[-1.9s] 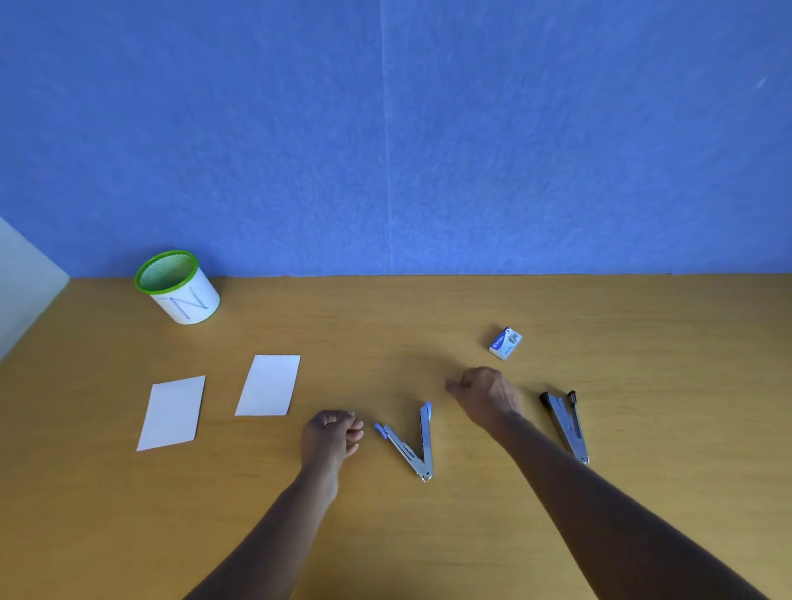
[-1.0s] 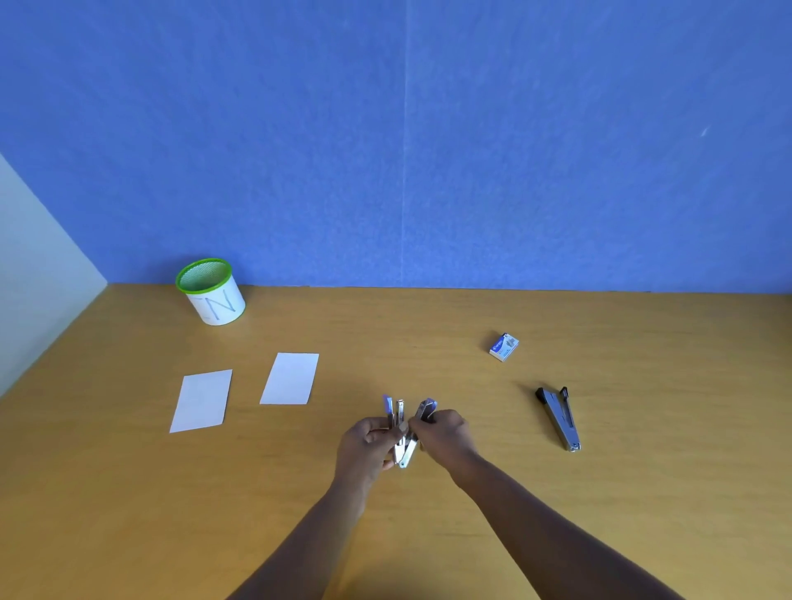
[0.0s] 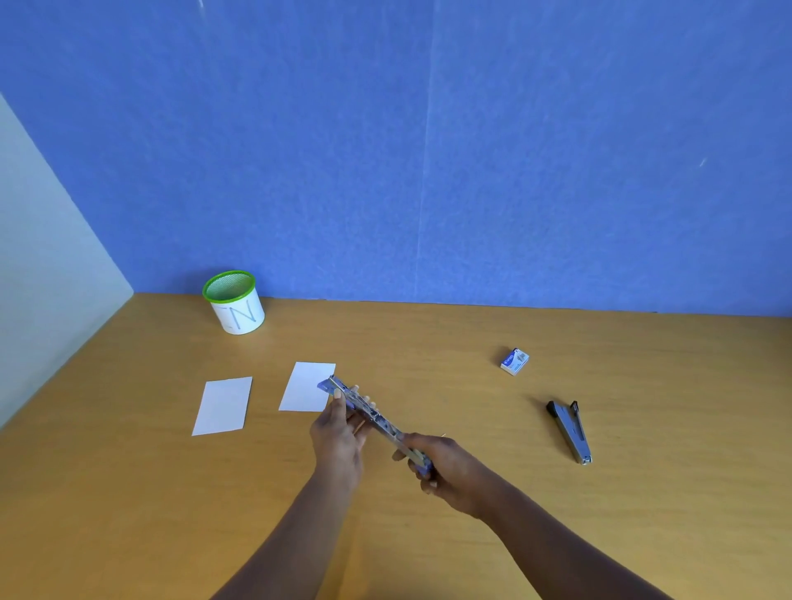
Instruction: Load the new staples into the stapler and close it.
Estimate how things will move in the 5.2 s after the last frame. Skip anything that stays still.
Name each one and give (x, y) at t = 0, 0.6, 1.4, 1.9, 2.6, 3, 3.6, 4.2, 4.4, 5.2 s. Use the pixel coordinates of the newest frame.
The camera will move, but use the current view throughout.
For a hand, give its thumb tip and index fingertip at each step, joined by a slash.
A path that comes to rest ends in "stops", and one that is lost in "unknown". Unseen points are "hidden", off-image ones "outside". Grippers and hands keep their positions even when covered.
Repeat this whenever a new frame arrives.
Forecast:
silver stapler with light blue tips: (377, 423) (377, 449) (375, 460) (380, 458) (373, 448) (378, 449) (377, 453) (380, 461) stops
thin strip of staples: hidden hidden hidden hidden hidden (425, 411) (404, 410) (396, 422) (405, 420) hidden
left hand: (340, 390)/(360, 387) (365, 398)/(385, 407) (376, 405)/(396, 415) (381, 399)/(398, 421) (374, 384)/(397, 395) (377, 388)/(400, 404) (381, 392)/(398, 411) (392, 408)/(404, 425) (395, 418)/(402, 431) (392, 411)/(406, 430)
right hand: (398, 439)/(391, 459) (383, 422)/(377, 401) (381, 429)/(379, 385) (384, 431)/(387, 402) (377, 455)/(378, 441) (416, 412)/(410, 410) (397, 417)/(388, 407) (401, 426)/(393, 418) (398, 425)/(388, 420) (397, 422)/(393, 425)

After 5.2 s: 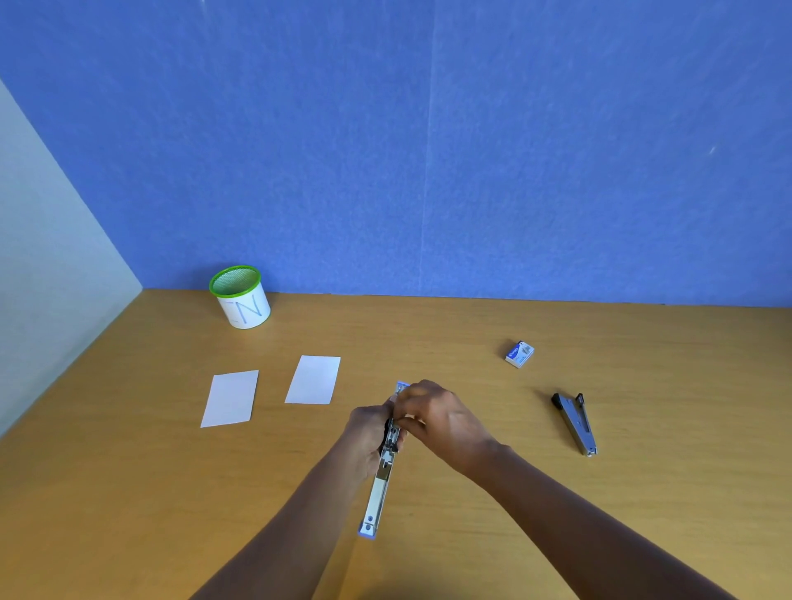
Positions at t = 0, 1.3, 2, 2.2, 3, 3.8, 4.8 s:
silver stapler with light blue tips: (386, 456) (393, 460) (395, 460) (395, 460) (396, 464) (395, 456) (401, 445)
left hand: (396, 403)/(410, 421) (403, 407)/(415, 423) (406, 400)/(417, 421) (406, 399)/(419, 419) (408, 403)/(424, 423) (399, 397)/(414, 416) (405, 383)/(421, 398)
right hand: (401, 414)/(396, 416) (405, 418)/(402, 411) (400, 431)/(400, 434) (402, 437)/(400, 441) (415, 417)/(414, 394) (403, 411)/(404, 404) (407, 413)/(402, 400)

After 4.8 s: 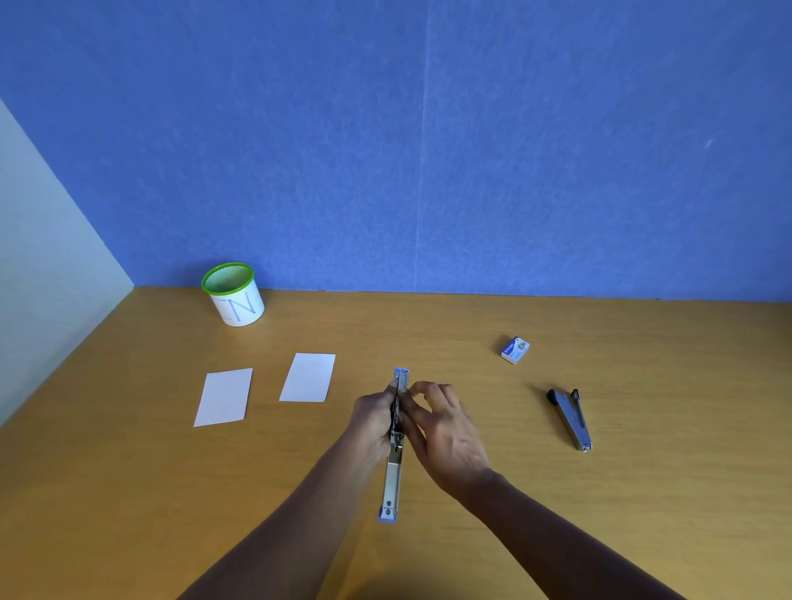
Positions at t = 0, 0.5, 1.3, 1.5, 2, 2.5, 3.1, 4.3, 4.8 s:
silver stapler with light blue tips: (396, 443) (392, 437) (400, 399) (397, 399) (397, 397) (406, 387) (404, 386) stops
left hand: (400, 380)/(416, 395) (384, 378)/(408, 391) (391, 385)/(411, 394) (393, 386)/(414, 394) (396, 391)/(422, 389) (406, 369)/(429, 382) (408, 380)/(425, 382) (381, 355)/(411, 366) (382, 356)/(410, 366)
right hand: (402, 411)/(397, 397) (403, 431)/(395, 404) (401, 412)/(399, 407) (396, 410)/(404, 409) (390, 403)/(392, 394) (401, 391)/(397, 409) (399, 389)/(397, 403) (386, 391)/(383, 410) (387, 391)/(383, 404)

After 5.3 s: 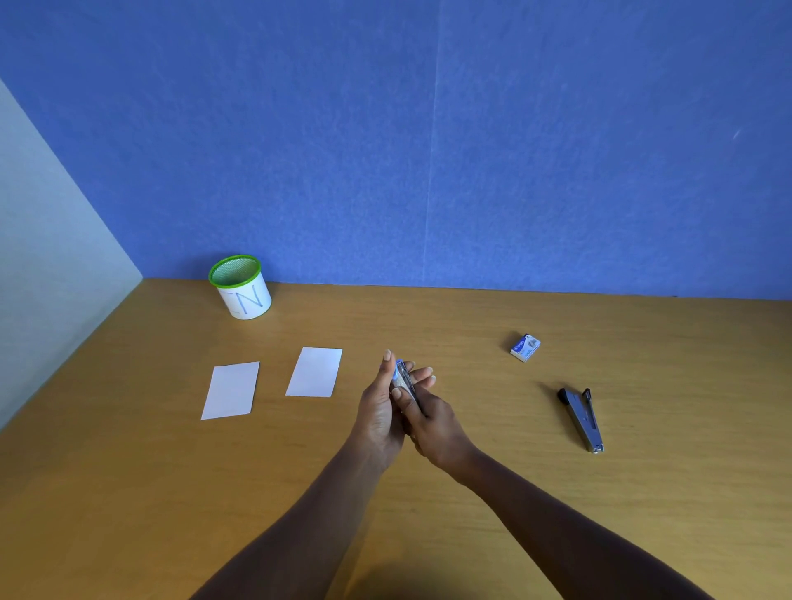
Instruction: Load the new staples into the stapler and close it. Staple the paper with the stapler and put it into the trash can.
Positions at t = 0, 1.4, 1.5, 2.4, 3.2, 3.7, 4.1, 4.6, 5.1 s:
silver stapler with light blue tips: (407, 388) (399, 379) (397, 379) (397, 390) (420, 406) (416, 407) (416, 404) (416, 397) (423, 396)
small white paper sheet: (314, 371) (314, 371) (314, 371) (316, 371) (367, 350) (386, 351) (384, 349) (402, 360) (416, 367)
left hand: (388, 351)/(418, 366) (356, 345)/(356, 366) (339, 357)/(333, 370) (313, 383)/(280, 373) (348, 339)/(346, 353) (368, 333)/(357, 356) (362, 335)/(342, 369) (383, 345)/(365, 372) (399, 352)/(395, 361)
right hand: (393, 387)/(392, 400) (390, 365)/(385, 378) (391, 362)/(383, 376) (393, 373)/(385, 387) (426, 362)/(389, 389) (410, 370)/(389, 389) (411, 369)/(388, 383) (406, 363)/(385, 375) (404, 361)/(397, 369)

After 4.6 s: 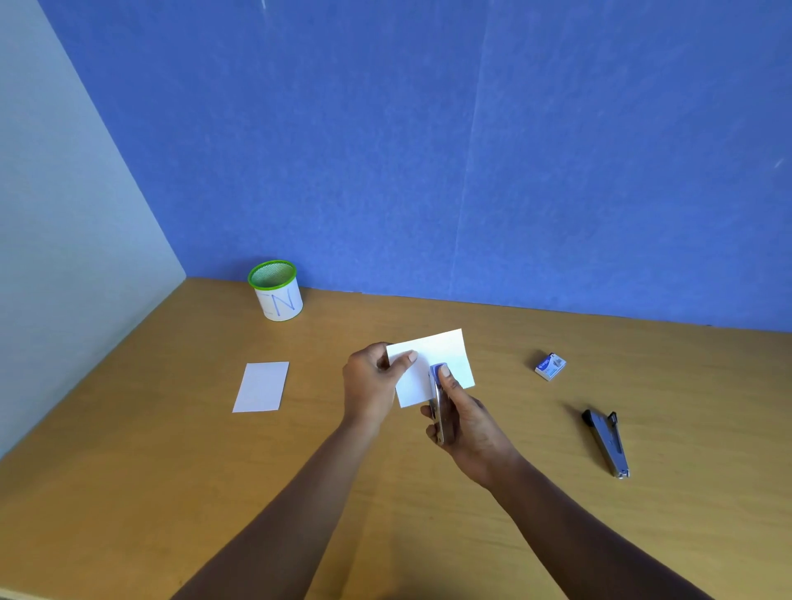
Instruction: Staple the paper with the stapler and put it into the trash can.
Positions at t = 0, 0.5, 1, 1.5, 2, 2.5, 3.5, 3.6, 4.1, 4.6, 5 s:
small white paper sheet: (431, 366) (444, 374) (447, 369) stops
left hand: (411, 351)/(393, 376) (427, 359)/(422, 367) (437, 350)/(430, 366) (428, 354)/(441, 364) (431, 360)/(445, 367) (463, 366)/(449, 362) (435, 358)/(446, 365) (434, 358)/(445, 366) (440, 356)/(450, 365) (468, 370)/(452, 359) (462, 364)/(448, 358)
right hand: (434, 369)/(413, 380) (433, 367)/(425, 374) (441, 363)/(432, 370) (443, 361)/(429, 368) (446, 360)/(433, 374) (443, 362)/(432, 375) (443, 358)/(428, 371) (445, 358)/(429, 372) (446, 360)/(434, 373) stops

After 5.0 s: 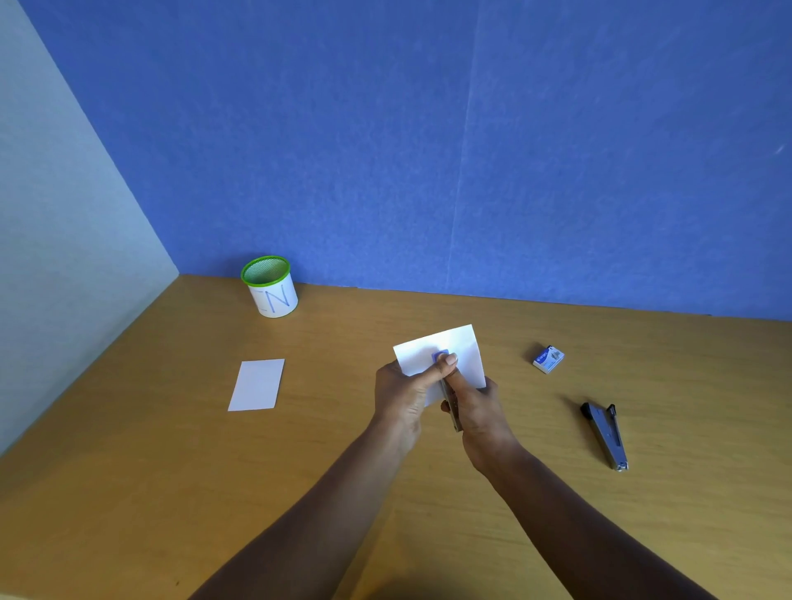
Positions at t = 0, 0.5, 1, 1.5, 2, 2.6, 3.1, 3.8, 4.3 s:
silver stapler with light blue tips: (450, 393) (456, 391) (491, 396) (543, 409) (542, 417) (559, 400) hidden hidden hidden
small white paper sheet: (441, 364) (439, 363) (422, 369) (436, 383) (438, 383) (438, 314) (462, 260) (445, 246) (475, 242)
left hand: (458, 361)/(444, 354) (426, 349)/(436, 353) (409, 353)/(413, 356) (435, 379)/(432, 369) (436, 377)/(433, 369) (445, 305)/(437, 296) (439, 237)/(459, 242) (432, 214)/(433, 251) (475, 249)/(452, 195)
right hand: (439, 356)/(432, 369) (454, 351)/(424, 362) (487, 368)/(467, 379) (539, 412)/(550, 416) (531, 421)/(560, 410) (439, 304)/(437, 304) (475, 252)/(462, 246) (459, 245)/(467, 239) (521, 197)/(444, 228)

